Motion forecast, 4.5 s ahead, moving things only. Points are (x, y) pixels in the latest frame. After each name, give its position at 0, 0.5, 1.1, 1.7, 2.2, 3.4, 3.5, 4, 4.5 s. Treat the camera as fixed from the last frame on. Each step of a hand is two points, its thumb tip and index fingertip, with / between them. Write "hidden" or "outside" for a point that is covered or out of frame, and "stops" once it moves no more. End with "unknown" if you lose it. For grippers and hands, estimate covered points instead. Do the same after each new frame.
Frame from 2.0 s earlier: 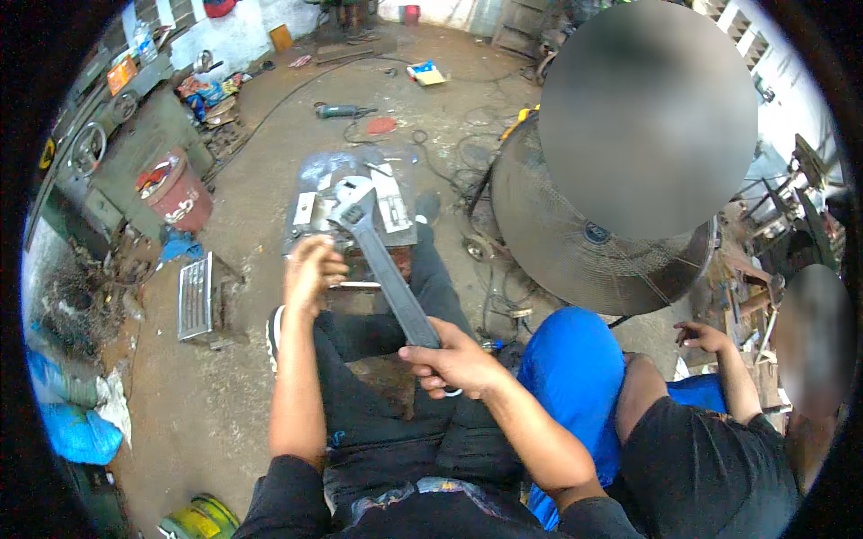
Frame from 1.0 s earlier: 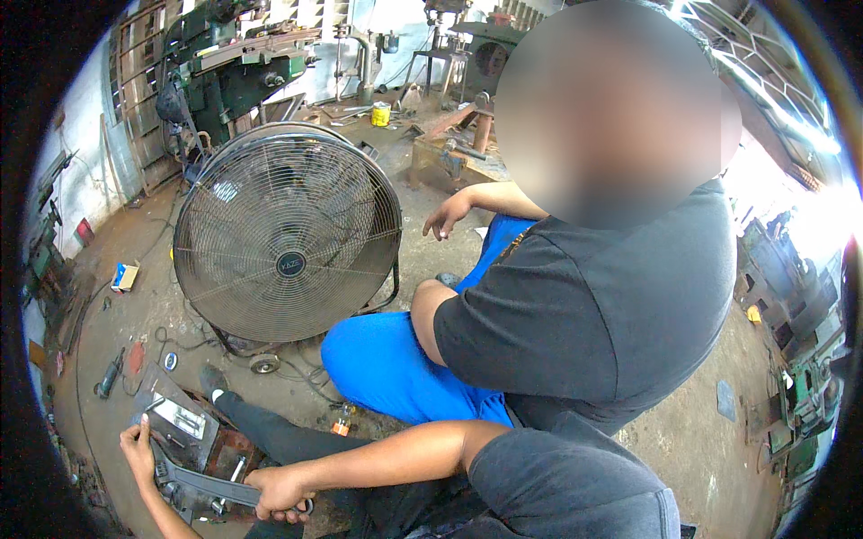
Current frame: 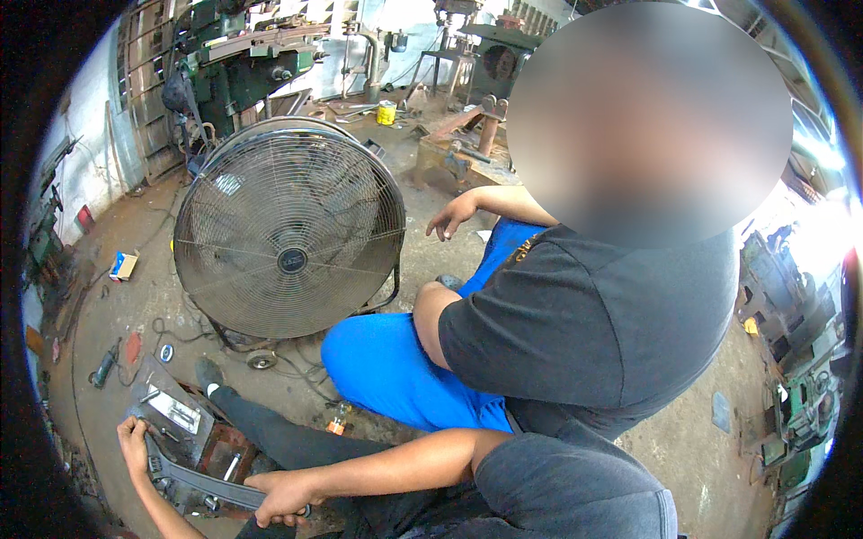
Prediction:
large adjustable wrench: (213, 486) (212, 485) (212, 485) (211, 482) (212, 480) (210, 476) (212, 478) (222, 454) (216, 456)
left hand: (139, 422)/(141, 435) (139, 419)/(142, 431) (139, 416)/(143, 429) (140, 414)/(142, 428) (139, 412)/(142, 427) (140, 411)/(143, 423) (139, 411)/(143, 423) (119, 401)/(136, 402) (148, 395)/(156, 405)
right hand: (263, 523)/(251, 508) (261, 524)/(247, 506) (261, 526)/(245, 504) (263, 523)/(242, 501) (262, 522)/(246, 501) (261, 517)/(250, 498) (260, 522)/(247, 499) (292, 503)/(265, 477) (297, 492)/(259, 469)

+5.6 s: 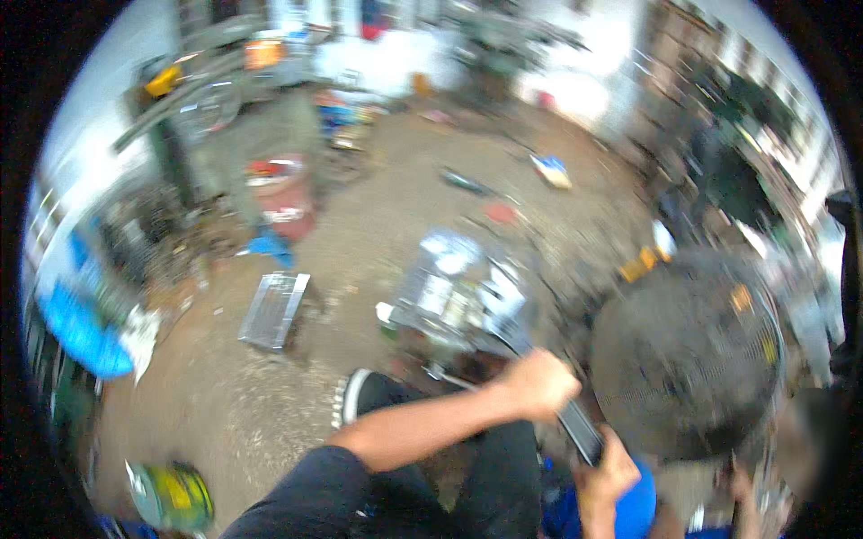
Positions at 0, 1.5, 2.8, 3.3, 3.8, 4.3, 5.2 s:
large adjustable wrench: (550, 384) (552, 269) (532, 393) (528, 383) (510, 391) (550, 367) (553, 276)
left hand: (547, 407)/(547, 396) (541, 290)/(512, 262) (498, 343)/(544, 363) (489, 336)/(530, 371) (477, 337)/(516, 376) (525, 324)/(551, 353) (520, 308)/(522, 272)
right hand: (582, 458)/(603, 429) (619, 239)/(607, 221) (534, 486)/(576, 477) (540, 452)/(536, 454) (495, 469)/(509, 464) (577, 445)/(575, 405) (597, 264)/(593, 253)

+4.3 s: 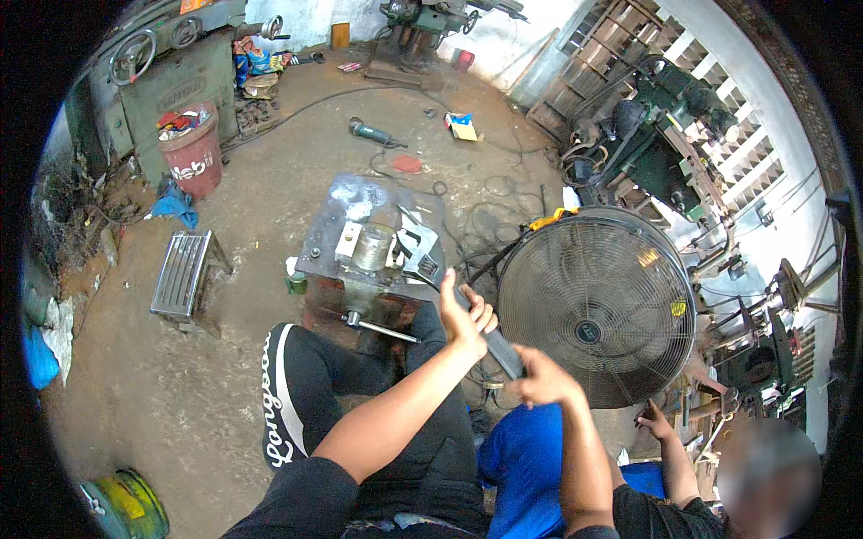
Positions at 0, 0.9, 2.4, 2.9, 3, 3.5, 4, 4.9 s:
large adjustable wrench: (469, 313) (468, 226) (426, 339) (499, 301) (498, 284) (473, 240) (477, 232) (458, 239)
left hand: (443, 270)/(469, 299) (436, 255)/(439, 220) (378, 238)/(432, 250) (457, 253)/(479, 252) (444, 241)/(460, 240) (427, 226)/(443, 225) (431, 223)/(444, 224) (471, 280)/(463, 279)
right hand: (502, 389)/(495, 350) (511, 218)/(508, 208) (427, 400)/(426, 391) (534, 346)/(536, 332) (540, 317)/(537, 298) (524, 253)/(512, 240) (525, 240)/(513, 227) (515, 242)/(505, 235)

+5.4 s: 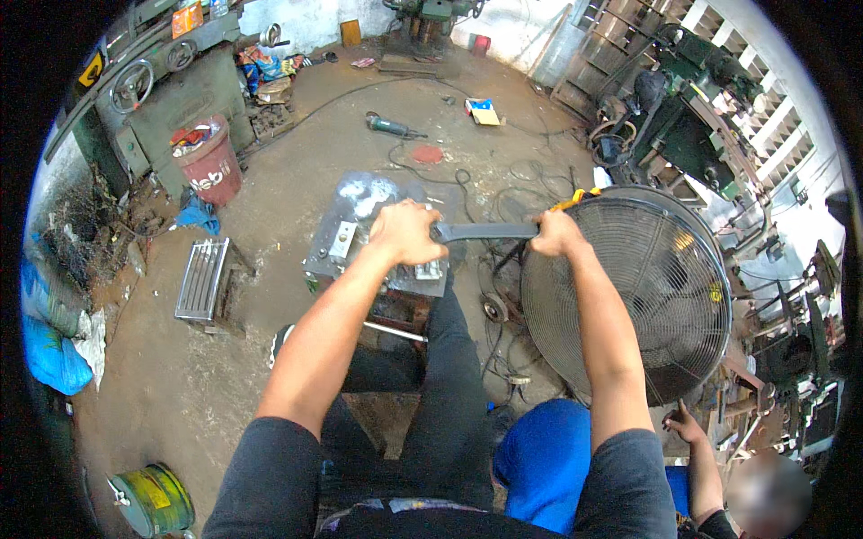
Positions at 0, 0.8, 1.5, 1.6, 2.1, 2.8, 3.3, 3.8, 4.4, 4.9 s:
large adjustable wrench: (472, 232) (484, 248) (489, 249) (490, 249) (477, 208) (477, 247) (478, 278) (434, 186) (482, 269) (482, 266)
left hand: (440, 251)/(433, 220) (431, 258)/(435, 226) (433, 258)/(436, 228) (434, 258)/(434, 228) (441, 234)/(415, 215) (425, 258)/(420, 229) (418, 271)/(424, 242) (426, 226)/(395, 209) (417, 268)/(424, 239) (431, 267)/(426, 238)
right hand: (537, 241)/(537, 229) (553, 275)/(553, 256) (558, 265)/(566, 255) (558, 268)/(568, 258) (531, 202)/(533, 185) (532, 261)/(539, 251) (531, 302)/(547, 294) (462, 160)/(457, 150) (541, 296)/(552, 285) (536, 284)/(546, 271)

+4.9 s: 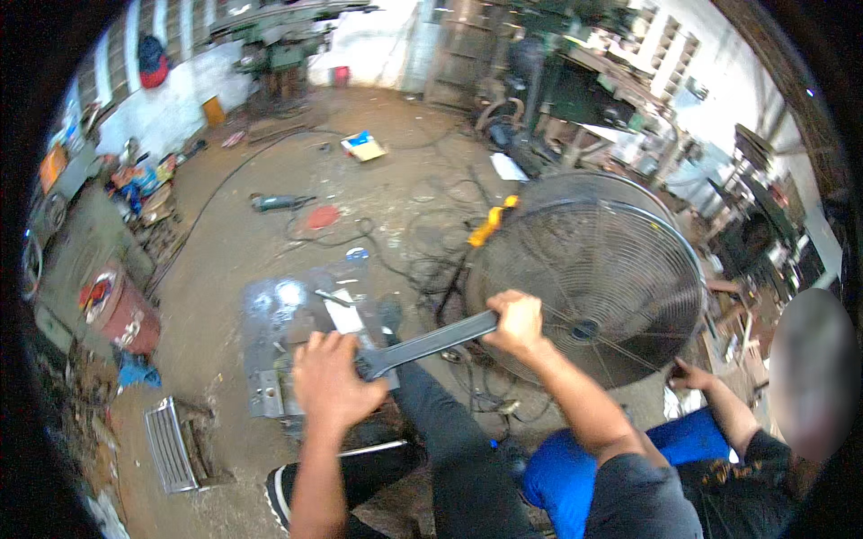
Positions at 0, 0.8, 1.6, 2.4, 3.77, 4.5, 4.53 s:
large adjustable wrench: (425, 345) (417, 338) (418, 362) (424, 356) (430, 374) (381, 275) (372, 272)
left hand: (373, 379)/(353, 350) (393, 372)/(364, 350) (498, 362)/(463, 370) (476, 363)/(453, 344) (367, 336)/(354, 327) (334, 318)/(300, 322) (333, 318)/(299, 323)
right hand: (487, 329)/(492, 312) (481, 319)/(482, 301) (490, 381)/(506, 364) (499, 371)/(507, 356) (512, 408)/(523, 390) (428, 247)/(424, 236) (421, 242)/(417, 232)

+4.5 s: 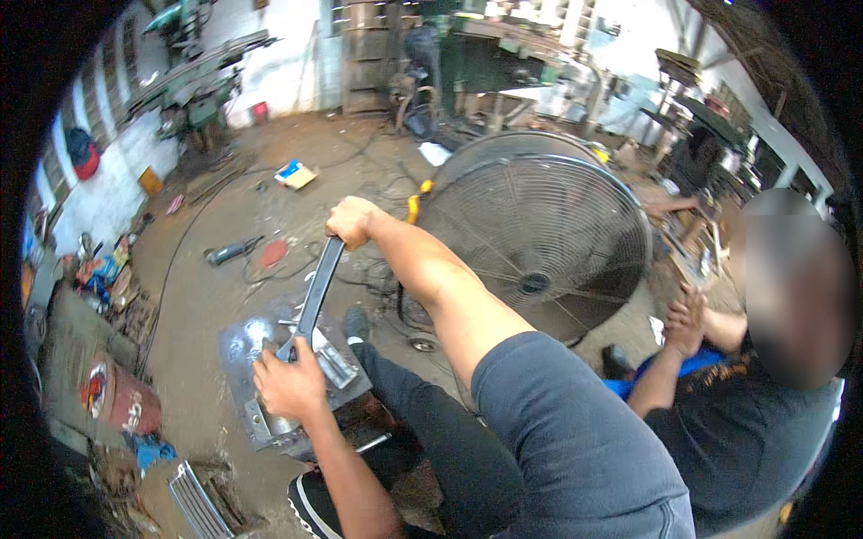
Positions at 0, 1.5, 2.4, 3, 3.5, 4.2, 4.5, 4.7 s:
large adjustable wrench: (317, 291) (407, 374) (294, 288) (393, 363) (395, 379) (281, 304) (285, 302) (347, 301)
left hand: (292, 342)/(266, 355) (304, 383)/(291, 377) (281, 349)/(258, 367) (312, 377)/(300, 367) (318, 376)/(307, 371) (305, 356)/(276, 370) (307, 356)/(279, 366) (326, 375)/(302, 360)
right hand: (355, 250)/(350, 242) (475, 330)/(482, 347) (298, 194)/(305, 208) (489, 294)/(493, 316) (492, 330)/(494, 340) (253, 237)/(258, 240) (266, 231)/(270, 234) (378, 218)/(380, 222)

